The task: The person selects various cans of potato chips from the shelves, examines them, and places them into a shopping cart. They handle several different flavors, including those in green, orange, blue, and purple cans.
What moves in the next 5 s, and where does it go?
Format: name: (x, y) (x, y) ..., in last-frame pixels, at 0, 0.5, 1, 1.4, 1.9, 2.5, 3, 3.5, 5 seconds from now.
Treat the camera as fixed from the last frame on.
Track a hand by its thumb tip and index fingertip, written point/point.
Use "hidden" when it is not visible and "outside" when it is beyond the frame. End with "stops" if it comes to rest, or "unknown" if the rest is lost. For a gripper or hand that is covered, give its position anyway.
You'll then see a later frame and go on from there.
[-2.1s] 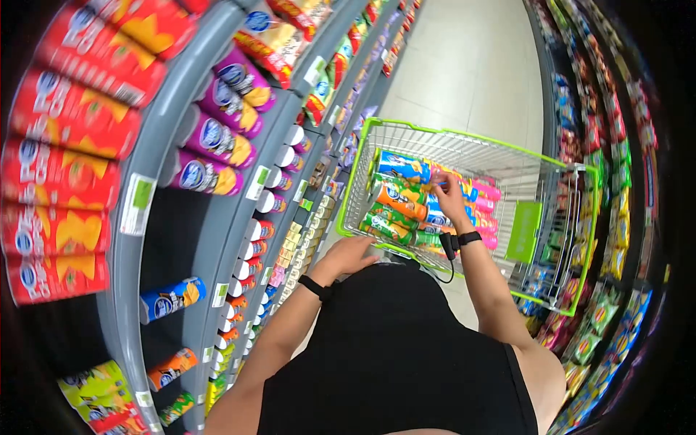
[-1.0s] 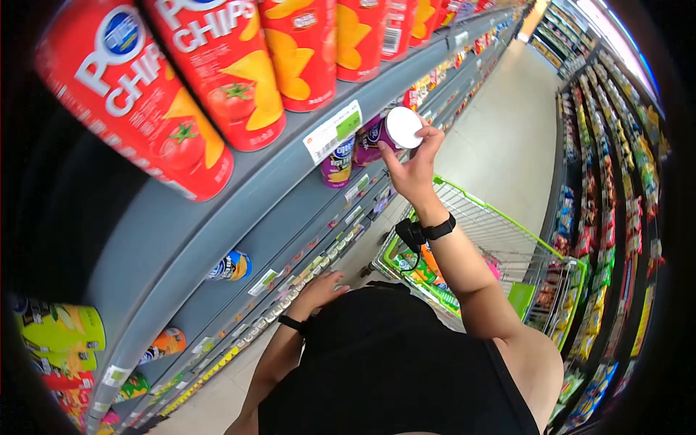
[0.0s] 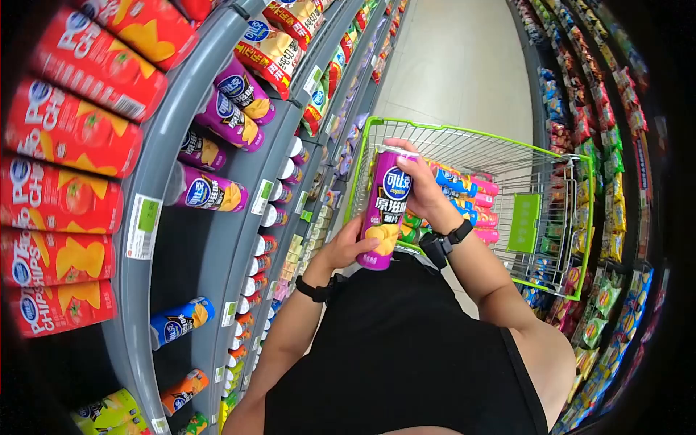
purple chip can: (386, 209) (397, 179) (407, 168) (417, 144) (436, 131) (421, 143) (420, 153) (425, 157) (425, 157)
purple chip can: (231, 121) (231, 121) (231, 121) (231, 121) (231, 121) (231, 121) (231, 121) (231, 121) (234, 137)
left hand: (379, 242)/(388, 215) (399, 207)/(389, 191) (410, 192)/(396, 178) (422, 180)/(423, 182) (431, 213)/(423, 207) (426, 219)/(416, 214) (426, 211)/(415, 207) (423, 207)/(413, 202) (338, 268)/(333, 260)
right hand: (399, 159)/(386, 145) (418, 131)/(403, 133) (423, 131)/(409, 133) (433, 145)/(423, 132) (452, 146)/(452, 132) (437, 153)/(435, 143) (433, 149)/(432, 147) (432, 129)/(430, 127) (216, 154)/(209, 127)

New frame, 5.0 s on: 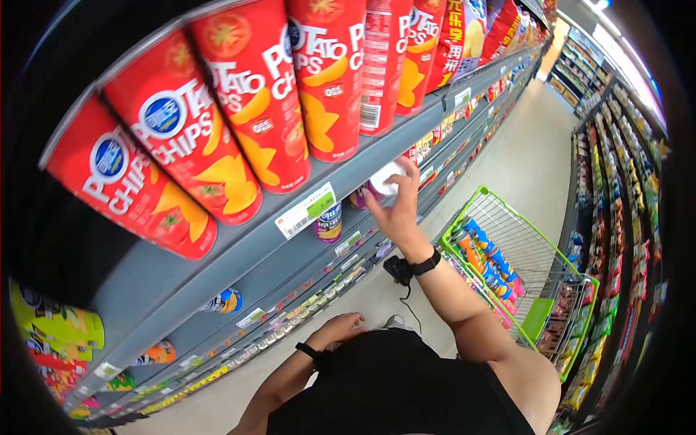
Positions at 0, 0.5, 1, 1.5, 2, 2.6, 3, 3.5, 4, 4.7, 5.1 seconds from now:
purple chip can: (372, 187) (403, 213) (469, 230) (506, 250) (515, 251) (500, 250) (499, 250) (483, 251) (479, 244) (477, 244) hidden
left hand: (366, 329)/(362, 321) (380, 321)/(381, 312) (470, 261)/(452, 236) (507, 257)/(501, 264) (521, 255)/(512, 265) (509, 275)/(499, 264) (502, 295)/(498, 285) (485, 303)/(478, 296) (475, 303)/(467, 298) (397, 317)/(390, 319) (388, 310)/(384, 313)
right hand: (368, 193)/(389, 174) (417, 232)/(449, 199) (502, 206)/(500, 191) (540, 225)/(522, 219) (544, 236)/(528, 227) (523, 247)/(513, 237) (508, 241)/(509, 244) (488, 260)/(495, 247) (484, 255)/(490, 240) (483, 247)/(486, 243) (464, 188)/(463, 181)

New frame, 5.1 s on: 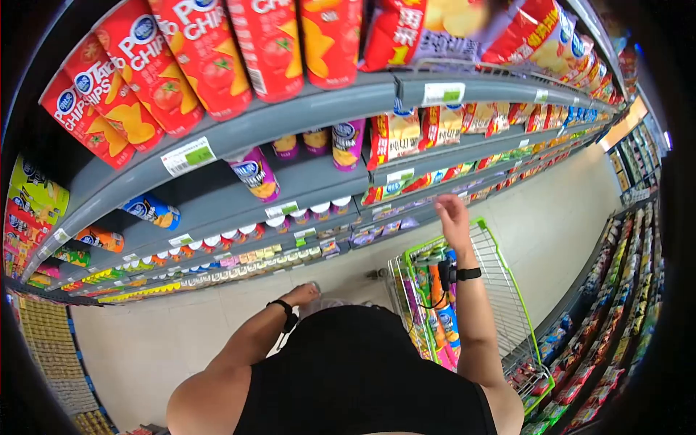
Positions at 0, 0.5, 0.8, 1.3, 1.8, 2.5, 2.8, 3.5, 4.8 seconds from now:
purple chip can: (347, 141) (344, 152) (342, 160) (361, 180) (401, 256) (461, 333) (481, 341) (474, 320) (427, 295)
left hand: (320, 296)/(317, 297) (279, 292)/(277, 295) (272, 294)/(270, 297) (283, 279)/(282, 280) (295, 285)/(295, 286) (485, 305)/(487, 321) (506, 313)/(507, 329) (470, 305)/(470, 298) (426, 276)/(425, 267)
right hand: (435, 207)/(439, 198) (329, 155)/(369, 123) (328, 154)/(349, 131) (343, 188)/(362, 164) (401, 261)/(404, 235) (458, 357)/(461, 335) (464, 370)/(468, 348) (487, 340)/(490, 332) (441, 311)/(435, 312)

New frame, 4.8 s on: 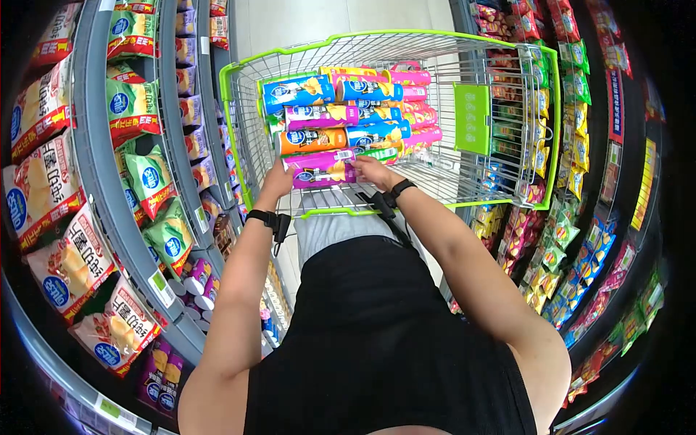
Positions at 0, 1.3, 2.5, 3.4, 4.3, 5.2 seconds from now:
purple chip can: (155, 370) (155, 370) (152, 363) (239, 397) (359, 300) (396, 280)
left hand: (293, 167)/(281, 156) (236, 324)/(226, 330) (146, 356)/(161, 377) (281, 411)/(230, 397) (361, 348)/(348, 295) (373, 336)/(379, 311)
right hand: (350, 162)/(348, 162) (381, 155)/(380, 158) (367, 178)/(365, 176) (363, 172)/(358, 170) (402, 334)/(359, 312) (367, 317)/(357, 292)

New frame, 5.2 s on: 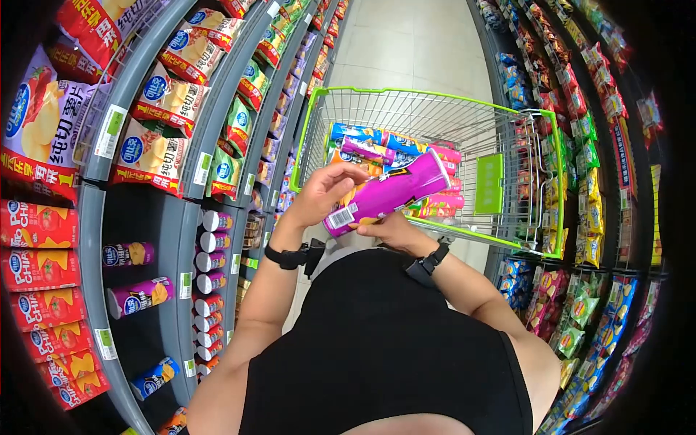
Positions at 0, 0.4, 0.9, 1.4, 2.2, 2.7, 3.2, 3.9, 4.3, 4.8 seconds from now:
purple chip can: (387, 194) (418, 168) (409, 151) (414, 160) (406, 201) (405, 204) (393, 201) (393, 201) (393, 201) hidden
purple chip can: (128, 254) (128, 254) (128, 254) (128, 254) (128, 254) (128, 254) (131, 257) (133, 243) (171, 244) (337, 190)
left hand: (354, 182)/(365, 173) (378, 196)/(357, 148) (367, 186)/(371, 185) (365, 209)/(357, 202) (375, 242)/(369, 233) (271, 214)/(267, 211) (142, 239)/(133, 272) (139, 226)/(130, 246) (177, 216)/(148, 227) (348, 210)/(347, 184)
right hand: (354, 226)/(353, 205) (380, 187)/(375, 176) (412, 155)/(396, 138) (412, 177)/(418, 158) (405, 211)/(402, 203) (412, 186)/(409, 189) (392, 177)/(396, 181) (404, 185)/(402, 186) (383, 161)/(386, 168) (354, 186)/(317, 167)

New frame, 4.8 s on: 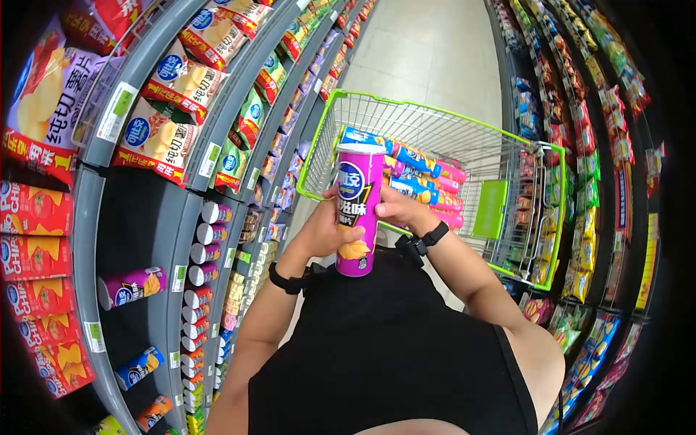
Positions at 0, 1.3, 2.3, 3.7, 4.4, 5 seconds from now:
purple chip can: (357, 209) (419, 205) (411, 198) (397, 186) (393, 183) (403, 194)
left hand: (365, 230)/(365, 203) (383, 230)/(397, 224) (396, 254)/(387, 215) (392, 243)/(371, 205) (379, 240)/(371, 205) (355, 218)/(384, 237)
right hand: (379, 210)/(338, 181) (461, 175)/(427, 161) (449, 173)/(414, 160) (430, 160)/(397, 149) (428, 163)/(395, 153) (429, 179)/(393, 162)

